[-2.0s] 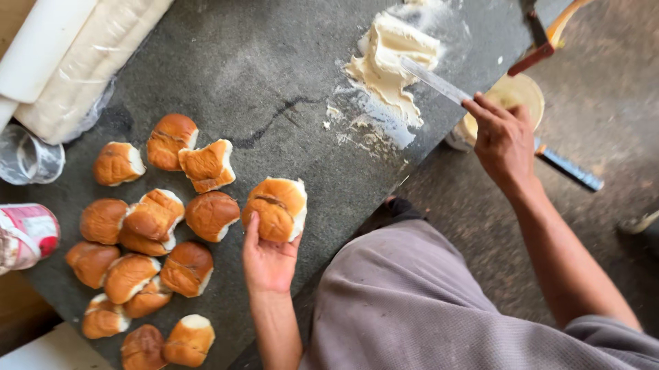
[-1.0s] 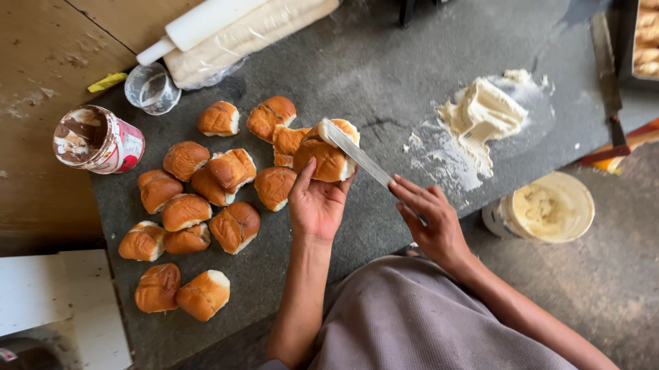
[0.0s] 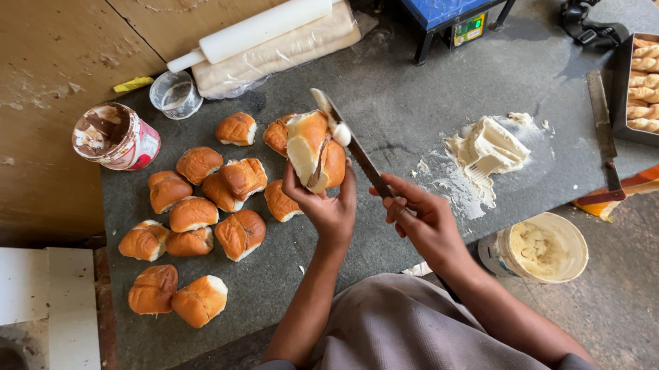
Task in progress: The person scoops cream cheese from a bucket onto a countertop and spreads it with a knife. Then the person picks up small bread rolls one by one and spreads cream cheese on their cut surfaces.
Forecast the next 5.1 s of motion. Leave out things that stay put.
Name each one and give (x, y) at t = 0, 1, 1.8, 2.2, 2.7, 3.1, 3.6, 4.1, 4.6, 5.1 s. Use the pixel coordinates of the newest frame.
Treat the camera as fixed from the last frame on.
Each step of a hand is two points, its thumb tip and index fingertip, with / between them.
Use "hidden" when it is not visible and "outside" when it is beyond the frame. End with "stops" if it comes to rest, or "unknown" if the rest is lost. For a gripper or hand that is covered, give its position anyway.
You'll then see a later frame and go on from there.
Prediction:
long serrated knife with black handle: (380, 188) (396, 200) (416, 197) (425, 195) (389, 191) (412, 203) (386, 192) (343, 186) (406, 156) (474, 206)
round golden bread roll: (314, 151) (331, 158) (328, 166) (320, 167) (343, 169) (296, 155) (296, 153) (289, 159) (309, 157) (364, 161)
left hand: (349, 169)/(296, 158) (360, 179)/(300, 166) (350, 188)/(304, 168) (330, 188)/(318, 166) (337, 181)/(350, 167) (303, 164)/(310, 148) (343, 169)/(285, 159) (336, 169)/(286, 164) (339, 174)/(308, 154) (366, 167)/(360, 163)
right hand: (389, 204)/(382, 175) (404, 207)/(396, 181) (386, 234)/(375, 207) (427, 212)/(428, 184) (392, 211)/(389, 188) (423, 228)/(418, 204) (389, 193)/(383, 166) (357, 212)/(348, 186) (415, 192)/(410, 164) (473, 217)/(479, 196)

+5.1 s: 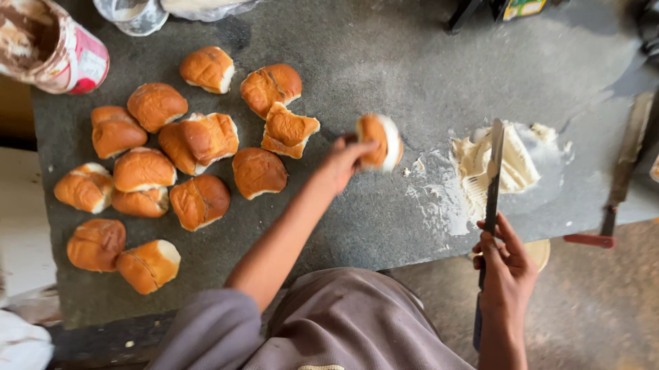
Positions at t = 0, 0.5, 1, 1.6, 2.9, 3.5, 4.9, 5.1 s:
long serrated knife with black handle: (490, 221) (568, 224) (578, 236) (467, 214) (405, 175) (421, 189) (453, 204) (473, 208)
round golden bread roll: (379, 142) (402, 82) stops
oval golden bread roll: (271, 88) (271, 88) (294, 73) (375, 128) (360, 111) (368, 122) (351, 147) (340, 140)
left hand: (376, 142)/(367, 132) (270, 84)/(262, 87) (294, 73)/(270, 60) (336, 135)/(349, 101) (390, 161)/(322, 108) (392, 172)/(332, 122) (325, 168)/(334, 126) (325, 167)/(327, 122)
right hand: (486, 234)/(498, 211) (557, 239)/(573, 218) (570, 248)/(574, 229) (470, 227)/(471, 202) (403, 215)/(408, 179) (424, 201)/(425, 162) (453, 225)/(455, 196) (469, 225)/(471, 195)

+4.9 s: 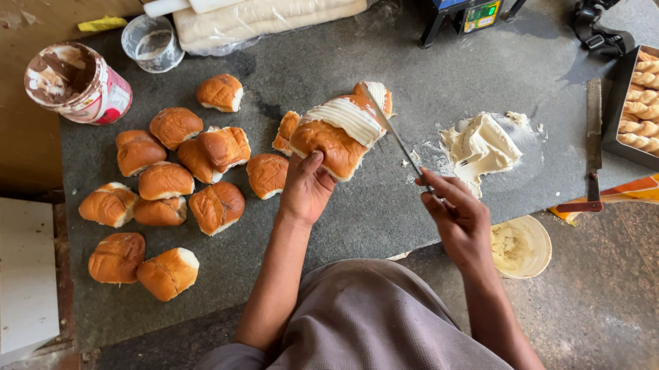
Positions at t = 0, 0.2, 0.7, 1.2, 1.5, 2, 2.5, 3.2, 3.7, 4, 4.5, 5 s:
long serrated knife with black handle: (424, 181) (440, 181) (413, 183) (426, 183) (403, 188) (378, 179) (420, 181) (469, 183) (537, 178) (538, 223) (488, 213) (392, 157)
oval golden bread roll: (336, 136) (326, 130) (322, 125) (337, 119) (342, 122) (340, 130) (345, 150) (317, 68) (313, 74) stops
squarish bread roll with torn edges: (286, 133) (286, 133) (286, 133) (286, 133) (286, 133) (286, 133) (286, 133) (286, 133) (286, 133) (303, 150) (320, 140) (338, 138)
left hand: (316, 155)/(322, 127) (316, 153)/(316, 123) (306, 142)/(316, 119) (348, 155)/(307, 117) (366, 163)/(313, 129) (363, 167)/(324, 128) (351, 177)/(329, 139) (304, 79)/(301, 78) (300, 147)/(306, 123) (296, 166)/(292, 139) (313, 147)/(308, 130) (330, 137)/(336, 127)
right hand: (427, 199)/(424, 173) (439, 196)/(436, 170) (421, 209)/(414, 186) (427, 200)/(427, 170) (403, 198)/(402, 167) (383, 204)/(378, 173) (414, 203)/(408, 176) (468, 199)/(474, 178) (530, 189)/(540, 168) (522, 211)/(523, 191) (492, 218)/(488, 199) (396, 185)/(396, 159)

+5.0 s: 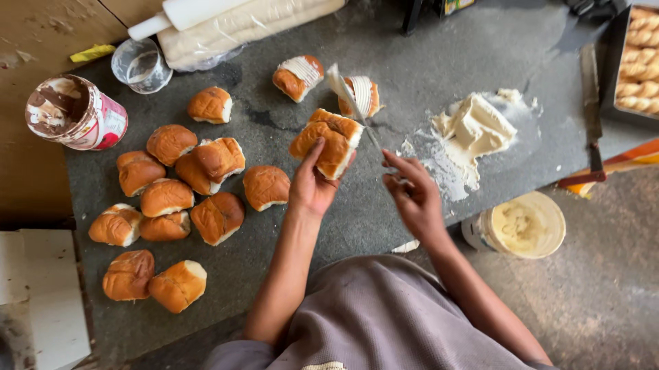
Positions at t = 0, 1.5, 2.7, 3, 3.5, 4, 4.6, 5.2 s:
long serrated knife with black handle: (383, 154) (345, 166) (366, 168) (357, 164) (351, 177) (425, 173) (447, 171) (417, 148)
squarish bread roll with torn edges: (325, 143) (314, 124) (300, 130) (303, 131) (301, 128) (305, 149) (303, 144) (273, 121)
small golden bread roll: (210, 105) (210, 105) (210, 105) (210, 105) (210, 105) (210, 105) (210, 105) (225, 98)
left hand: (319, 141)/(326, 129) (338, 135)/(292, 119) (322, 134)/(278, 123) (328, 137)/(287, 126) (319, 144)/(285, 122) (315, 162)/(295, 134) (303, 138)/(291, 136) (214, 85)/(196, 97)
right hand: (389, 182)/(386, 156) (358, 199)/(346, 166) (373, 177)/(370, 149) (361, 180)/(355, 149) (362, 197)/(344, 171) (431, 191)/(425, 164) (449, 182)/(451, 158) (416, 154)/(419, 135)

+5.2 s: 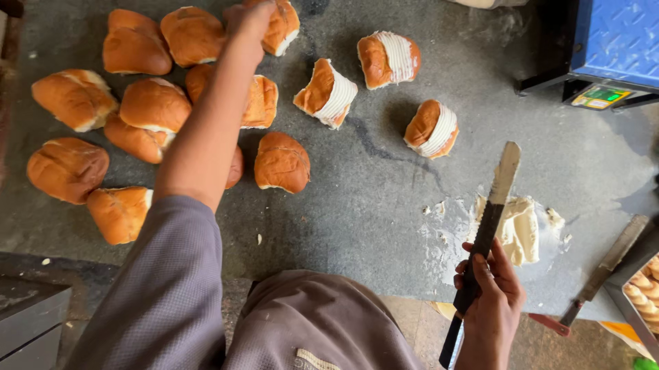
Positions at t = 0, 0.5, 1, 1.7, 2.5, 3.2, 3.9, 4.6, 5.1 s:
long serrated knife with black handle: (481, 250) (496, 258) (499, 287) (488, 301) (500, 314) (468, 320) (463, 316) (486, 343) (462, 308)
small golden bread roll: (276, 25) (277, 33) (420, 251) (558, 338) outside outside outside outside outside
left hand: outside (282, 20)/outside (357, 178)/(360, 162) (440, 244)/(453, 221) (470, 280)/(432, 235) (437, 262)/(404, 228) (442, 284)/(397, 240) (437, 274)/(384, 212) (442, 265)/(394, 221)
right hand: (479, 259)/(490, 234) (494, 272)/(509, 249) (498, 292)/(501, 273) (469, 319)/(499, 305) (493, 331)/(506, 297) (466, 332)/(475, 294) (477, 330)/(477, 282) (471, 357)/(485, 322) (463, 324)/(467, 281)

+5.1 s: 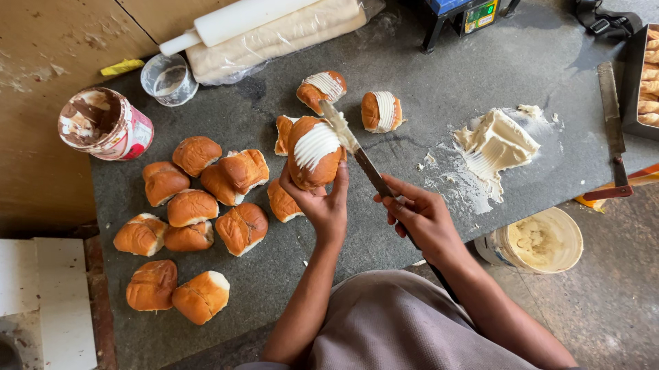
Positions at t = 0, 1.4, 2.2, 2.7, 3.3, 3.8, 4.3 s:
long serrated knife with black handle: (385, 194) (401, 146) (432, 172) (558, 214) (443, 193) (402, 220) (403, 215)
small golden bread roll: (314, 152) (252, 107) (250, 119) stops
round brown bread roll: (284, 199) (284, 199) (283, 189) (340, 188) (363, 179) (320, 164) (317, 162)
left hand: (343, 168)/(294, 155) (252, 114)/(247, 122) (292, 189)/(266, 198) (324, 186)/(332, 177) (350, 183)/(356, 168) (294, 175)/(313, 152) (344, 190)/(293, 170)
right hand: (387, 202)/(381, 176) (404, 158)/(404, 138) (440, 191)/(438, 167) (550, 209)/(544, 193) (448, 214)/(441, 186) (410, 246)/(405, 220) (406, 215)/(396, 188)

